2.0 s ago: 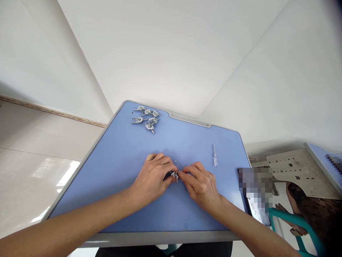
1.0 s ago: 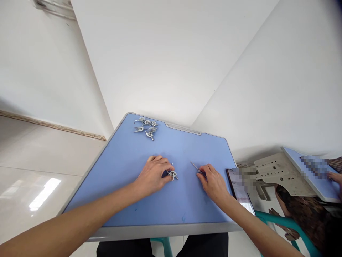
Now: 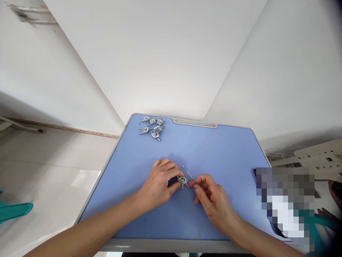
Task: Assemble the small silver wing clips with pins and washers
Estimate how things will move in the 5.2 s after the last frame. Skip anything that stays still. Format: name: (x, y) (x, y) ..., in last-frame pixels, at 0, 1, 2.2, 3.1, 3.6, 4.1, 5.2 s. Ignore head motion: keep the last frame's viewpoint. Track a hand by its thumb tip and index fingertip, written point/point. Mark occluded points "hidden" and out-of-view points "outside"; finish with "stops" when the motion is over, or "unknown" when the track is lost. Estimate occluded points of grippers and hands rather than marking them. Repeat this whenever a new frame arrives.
small clear-handled screwdriver: (194, 182) (194, 185) (206, 188) (201, 188) (195, 187) (192, 185) (195, 180)
right hand: (195, 185)/(195, 187) (195, 187)/(192, 189) (211, 190)/(203, 188) (206, 188)/(201, 188) (197, 186)/(204, 194) (195, 186)/(202, 187) (196, 171)/(208, 182)

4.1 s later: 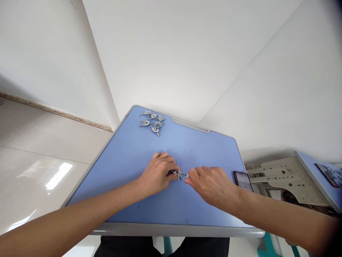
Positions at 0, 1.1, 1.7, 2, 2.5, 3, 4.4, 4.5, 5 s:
small clear-handled screwdriver: (189, 176) (191, 172) (192, 175) (194, 174) (198, 167) hidden hidden hidden hidden
tiny silver screw: (177, 161) (177, 161) (177, 161) (177, 161) (177, 161) hidden (180, 166) (179, 168) (175, 169)
left hand: (175, 174)/(178, 175) (176, 176)/(179, 176) (176, 176)/(179, 176) (175, 178)/(180, 176) (167, 169)/(176, 168) (169, 176)/(173, 173) (170, 169)/(173, 169) (173, 166)/(175, 167) (178, 167)/(178, 171)
right hand: (189, 178)/(195, 180) (191, 166)/(199, 176) (196, 175)/(199, 176) (194, 168)/(203, 179) (196, 178)/(194, 171) (182, 164)/(178, 160) (181, 166)/(181, 167) (178, 168)/(179, 162) (175, 169)/(175, 154)

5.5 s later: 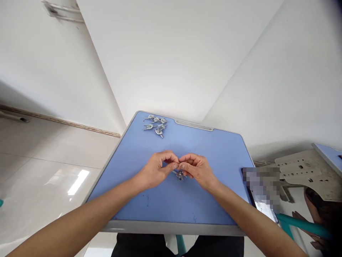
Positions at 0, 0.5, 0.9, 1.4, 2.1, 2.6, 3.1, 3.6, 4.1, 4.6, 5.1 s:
small silver wing clip: (180, 175) (180, 175) (179, 175) (179, 175) (176, 179) (175, 181) (179, 182) (179, 181) (179, 181) (180, 180) (174, 177)
tiny silver screw: (178, 164) (181, 169) hidden hidden hidden hidden (184, 174) (185, 182) hidden hidden hidden
left hand: (178, 163)/(176, 168) (177, 169)/(178, 170) (174, 173)/(176, 172) (172, 171)/(173, 173) (170, 173)/(170, 178) (168, 175)/(169, 179) (174, 187)/(172, 178) (176, 183)/(173, 180) (175, 180)/(177, 182) (177, 179)/(180, 180) (175, 175)/(176, 178)
right hand: (179, 164)/(179, 161) (185, 169)/(183, 173) (184, 171)/(183, 175) (182, 169)/(179, 172) (176, 171)/(175, 174) (174, 172)/(174, 175) (186, 172)/(183, 175) (190, 182)/(186, 184) (188, 181)/(185, 185) (189, 181)/(185, 183) (178, 176)/(175, 178)

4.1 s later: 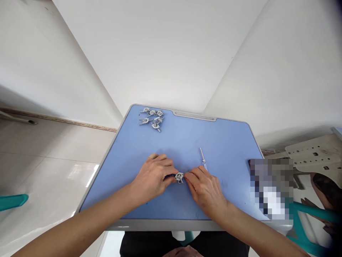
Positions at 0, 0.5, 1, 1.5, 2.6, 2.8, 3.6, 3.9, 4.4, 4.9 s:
small silver wing clip: (179, 177) (180, 176) (173, 174) hidden (181, 174) (181, 176) (183, 179) (181, 179) stops
tiny silver screw: hidden hidden hidden hidden (186, 171) (187, 170) (186, 179) hidden hidden hidden
left hand: (175, 176)/(177, 177) (177, 175)/(180, 176) (175, 171)/(176, 174) (175, 171)/(176, 174) (178, 176)/(183, 171) (176, 176)/(177, 175) (182, 178)/(181, 178) stops
right hand: (189, 177)/(186, 180) (190, 177)/(186, 179) (177, 172)/(175, 175) (179, 172)/(175, 175) (188, 170)/(185, 172) (189, 169)/(184, 171) (187, 177)/(184, 179) (188, 178)/(185, 181) (189, 177)/(184, 180) (191, 181)/(182, 179)

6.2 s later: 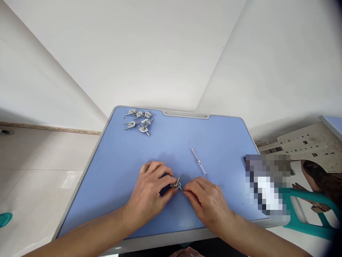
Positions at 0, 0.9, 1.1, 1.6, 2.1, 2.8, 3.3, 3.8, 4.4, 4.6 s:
right hand: (187, 189)/(185, 193) (186, 186)/(181, 190) (187, 184)/(184, 187) (194, 188)/(184, 185) (184, 189)/(183, 191) (192, 187)/(181, 182) (190, 187)/(182, 190) (184, 186)/(179, 189) (184, 185)/(182, 192) (185, 186)/(183, 192)

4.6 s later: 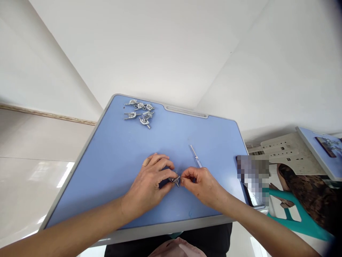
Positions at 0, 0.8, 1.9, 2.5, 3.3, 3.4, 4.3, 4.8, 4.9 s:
left hand: (172, 178)/(177, 180) (172, 178)/(178, 172) (168, 175)/(178, 173) (164, 170)/(168, 169) (165, 168)/(166, 174) (166, 168)/(166, 174) (165, 177)/(177, 171) (169, 184)/(175, 179) (170, 183)/(175, 181)
right hand: (184, 179)/(182, 185) (181, 181)/(180, 182) (177, 177)/(176, 178) (174, 182)/(176, 171) (172, 180)/(171, 176) (172, 179)/(171, 176) (171, 180)/(175, 180) (192, 183)/(190, 176) (201, 181)/(197, 177)

